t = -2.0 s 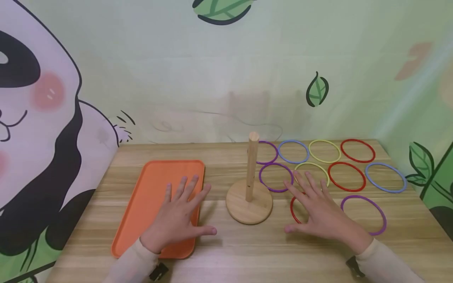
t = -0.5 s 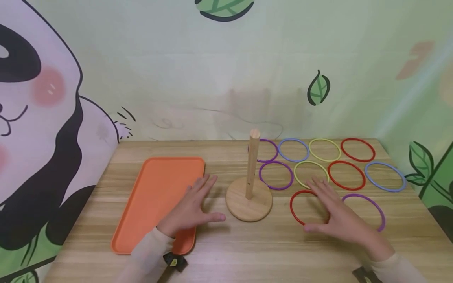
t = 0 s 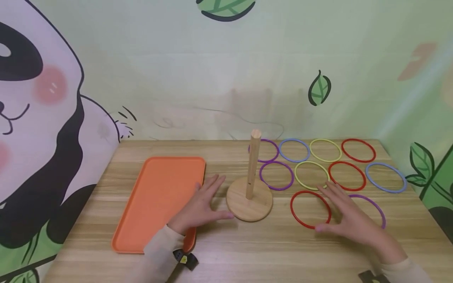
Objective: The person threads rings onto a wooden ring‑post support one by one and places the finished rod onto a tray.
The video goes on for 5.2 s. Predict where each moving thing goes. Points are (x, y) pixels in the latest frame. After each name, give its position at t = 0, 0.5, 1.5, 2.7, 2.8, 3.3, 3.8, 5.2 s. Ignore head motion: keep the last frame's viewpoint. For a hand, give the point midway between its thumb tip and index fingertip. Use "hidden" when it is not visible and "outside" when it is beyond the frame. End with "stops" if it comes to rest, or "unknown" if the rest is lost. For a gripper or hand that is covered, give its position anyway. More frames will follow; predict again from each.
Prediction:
red plastic ring: (311, 210) (311, 210) (311, 210) (311, 207) (311, 207) (311, 205) (312, 201) (314, 189)
right hand: (306, 202) (308, 207) (310, 217) (312, 217) (312, 217) (312, 215) (313, 211) (316, 201)

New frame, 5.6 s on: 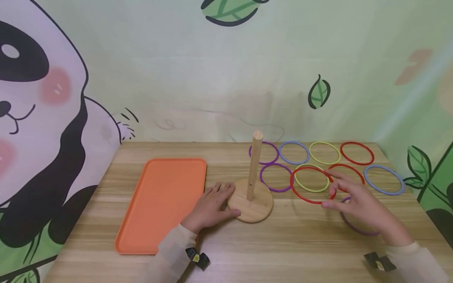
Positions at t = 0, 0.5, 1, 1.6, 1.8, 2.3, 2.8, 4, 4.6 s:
red plastic ring: (313, 185) (313, 179) (314, 174) (314, 167) (314, 165) (313, 161) (313, 154) (311, 136) (299, 129)
right hand: (317, 197) (318, 191) (320, 188) (320, 182) (320, 181) (321, 178) (321, 172) (320, 156) (310, 150)

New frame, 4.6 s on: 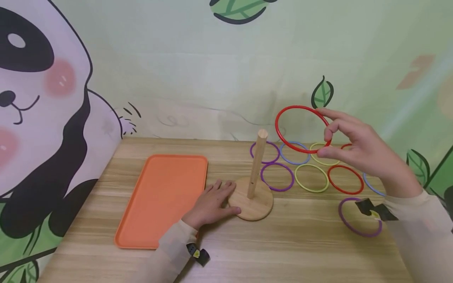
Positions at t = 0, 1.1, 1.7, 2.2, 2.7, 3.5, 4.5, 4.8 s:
red plastic ring: (303, 129) (275, 137) (270, 145) (266, 152) (264, 158) (262, 167) (258, 181) (257, 184)
right hand: (313, 150) (288, 155) (283, 161) (279, 167) (275, 172) (272, 181) (266, 191) (265, 193)

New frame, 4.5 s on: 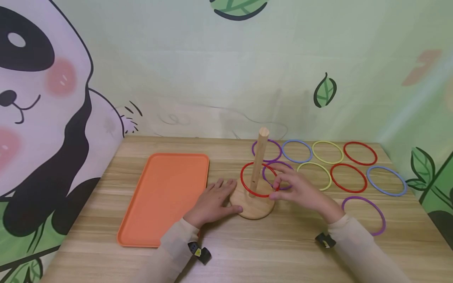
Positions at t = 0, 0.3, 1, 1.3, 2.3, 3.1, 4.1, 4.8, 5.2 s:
red plastic ring: (260, 179) (259, 182) (257, 187) (256, 189) (252, 195) stops
right hand: (267, 190) (266, 192) (265, 196) (263, 198) (258, 200) (274, 182) (280, 186) (279, 184) (282, 182)

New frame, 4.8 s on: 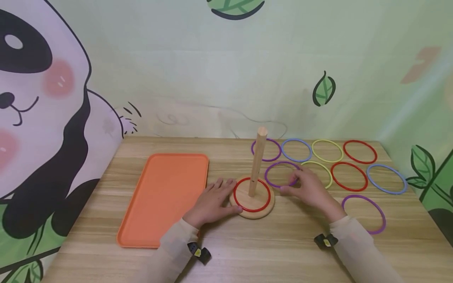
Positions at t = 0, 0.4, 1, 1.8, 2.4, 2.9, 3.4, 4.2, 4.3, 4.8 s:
purple plastic ring: (282, 175) (287, 173) (288, 169) (291, 162) (293, 156) (295, 152) (295, 145) (297, 134) (296, 132) (296, 124)
right hand: (279, 184) (281, 182) (283, 177) (286, 171) (290, 168) (293, 163) (293, 157) (295, 149) (295, 148) (295, 143)

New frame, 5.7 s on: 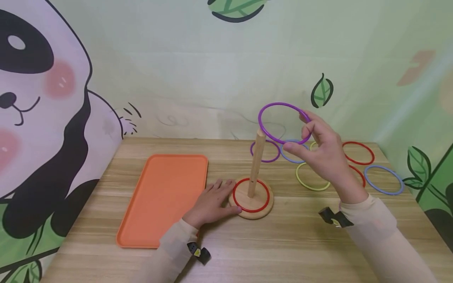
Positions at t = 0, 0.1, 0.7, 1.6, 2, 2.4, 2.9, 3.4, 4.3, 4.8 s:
purple plastic ring: (285, 123) (283, 124) (273, 132) (265, 142) (264, 147) (260, 152) (260, 156) (259, 163) (257, 171) (256, 175)
right hand: (287, 143) (286, 144) (277, 152) (270, 162) (269, 165) (266, 169) (265, 174) (263, 178) (260, 185) (258, 188)

